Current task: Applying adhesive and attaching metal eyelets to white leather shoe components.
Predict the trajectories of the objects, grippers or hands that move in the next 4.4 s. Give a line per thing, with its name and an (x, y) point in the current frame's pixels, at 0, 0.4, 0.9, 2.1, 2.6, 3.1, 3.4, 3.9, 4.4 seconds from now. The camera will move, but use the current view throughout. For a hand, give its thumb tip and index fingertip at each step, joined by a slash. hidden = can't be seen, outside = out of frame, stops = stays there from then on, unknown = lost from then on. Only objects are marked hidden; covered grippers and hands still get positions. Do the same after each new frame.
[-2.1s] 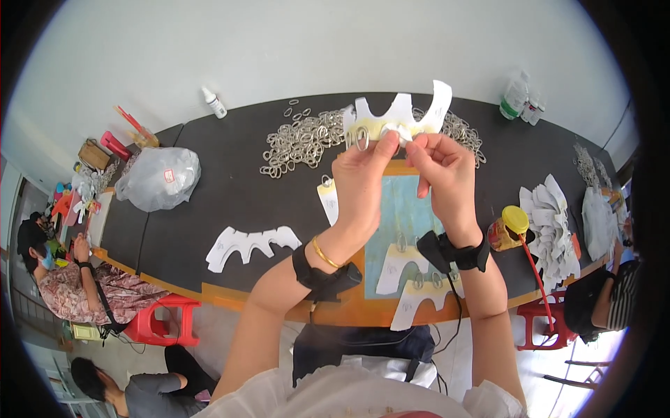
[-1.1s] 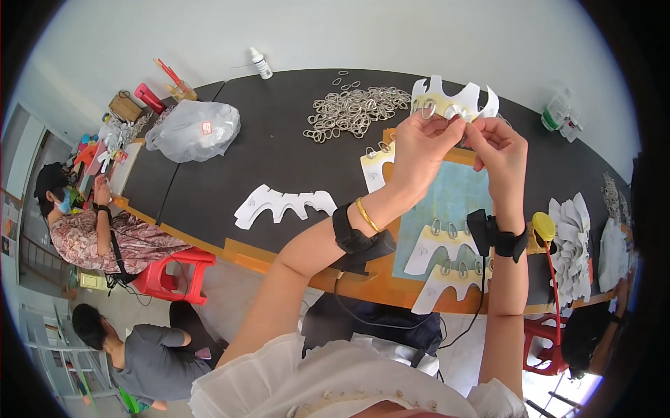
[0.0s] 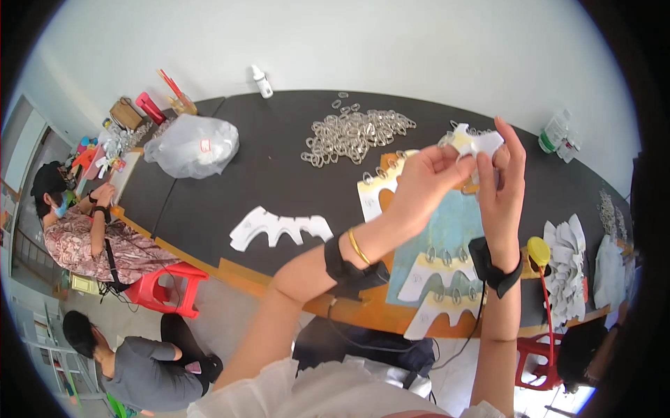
white scalloped leather shoe piece with metal rings: (470, 142) (464, 146) (461, 147) (469, 146) (480, 144) (462, 158) (370, 301) (371, 310) (367, 297)
left hand: (472, 162)/(470, 166) (464, 154)/(470, 156) (458, 156)/(466, 150) (460, 147)/(464, 154) (472, 167)/(474, 167) (456, 192)/(459, 192) (373, 305)/(373, 306) (363, 329)/(373, 326) (356, 323)/(365, 321)
right hand: (484, 160)/(495, 124) (478, 159)/(496, 118) (484, 154)/(511, 110) (477, 156)/(505, 106) (488, 149)/(530, 111) (474, 173)/(509, 123) (407, 294)/(404, 249) (392, 336)/(393, 316) (377, 330)/(382, 306)

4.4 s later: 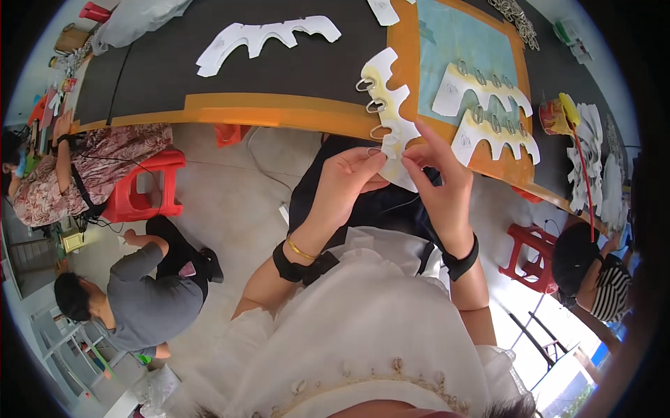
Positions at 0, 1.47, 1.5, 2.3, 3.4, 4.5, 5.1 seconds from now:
white scalloped leather shoe piece with metal rings: (390, 117) (398, 126) (398, 126) (392, 130) (400, 153) (411, 162) (410, 171)
left hand: (379, 156)/(387, 156) (371, 156)/(383, 168) (372, 157)/(383, 170) (384, 166)/(388, 168) (383, 157)/(389, 160) (389, 168)/(402, 161) (401, 174)/(406, 165)
right hand: (409, 164)/(418, 124) (402, 166)/(436, 124) (402, 165)/(437, 124) (402, 170)/(436, 126) (409, 182)/(441, 137) (426, 164)/(474, 121) (424, 168)/(463, 122)

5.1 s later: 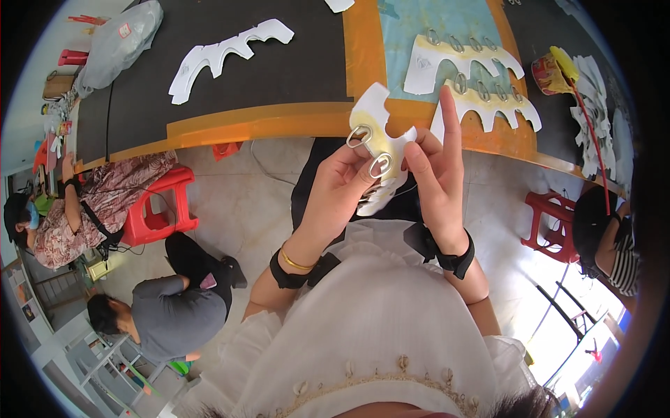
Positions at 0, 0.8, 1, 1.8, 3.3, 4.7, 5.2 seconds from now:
white scalloped leather shoe piece with metal rings: (388, 157) (392, 150) (392, 140) (384, 135) (386, 138) (394, 131) (392, 150)
left hand: (379, 161)/(385, 150) (368, 153)/(379, 149) (367, 149)/(380, 144) (361, 144)/(373, 140) (374, 148)/(381, 139) (387, 160)/(385, 153) (384, 164)/(384, 153)
right hand: (401, 152)/(441, 93) (430, 136)/(505, 98) (388, 154)/(446, 109) (396, 152)/(444, 85) (397, 155)/(404, 148) (410, 154)/(414, 150) (404, 160)/(409, 151)

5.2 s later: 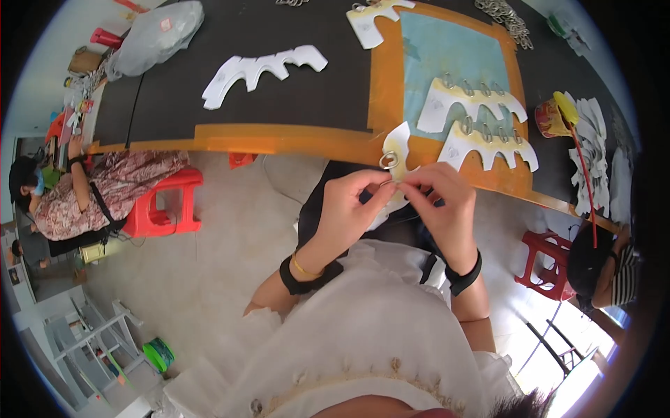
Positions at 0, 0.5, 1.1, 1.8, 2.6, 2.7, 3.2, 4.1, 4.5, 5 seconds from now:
white scalloped leather shoe piece with metal rings: (398, 178) (396, 171) (400, 175) (397, 166) (408, 183) (400, 178) (412, 179) (401, 189) (397, 149) (393, 144)
left hand: (390, 190)/(390, 179) (388, 187)/(387, 180) (395, 197)/(393, 192) (396, 183)/(395, 181) (392, 191)/(392, 183) (390, 190)/(387, 182) (399, 195)/(394, 189) (395, 198)/(386, 194) (376, 147)/(382, 143) (387, 155)/(391, 149)
right hand: (407, 187)/(413, 180) (401, 178)/(406, 172) (406, 190)/(413, 189) (409, 187)/(415, 183) (410, 190)/(418, 190) (404, 188)/(412, 188) (416, 195)/(424, 193) (409, 191)/(426, 172) (414, 180)/(432, 176) (402, 163)/(412, 161)

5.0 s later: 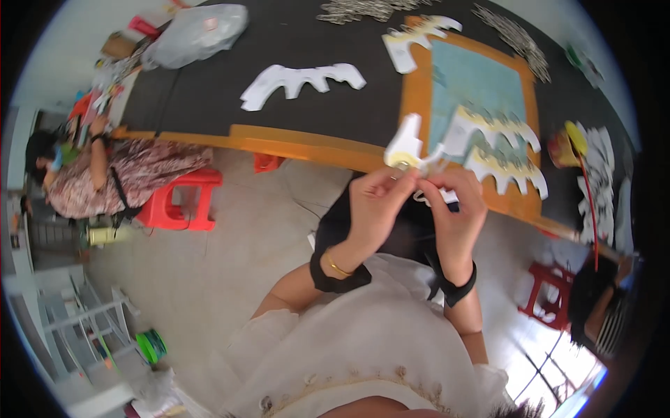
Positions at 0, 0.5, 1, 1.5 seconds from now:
white scalloped leather shoe piece with metal rings: (417, 167) (420, 169) (428, 177) (403, 185)
left hand: (410, 176)/(414, 172) (409, 180)/(413, 173) (415, 197)/(423, 180) (410, 193)/(414, 182)
right hand: (423, 185)/(432, 183) (423, 190)/(431, 187) (427, 184)/(431, 181) (422, 199)/(428, 198)

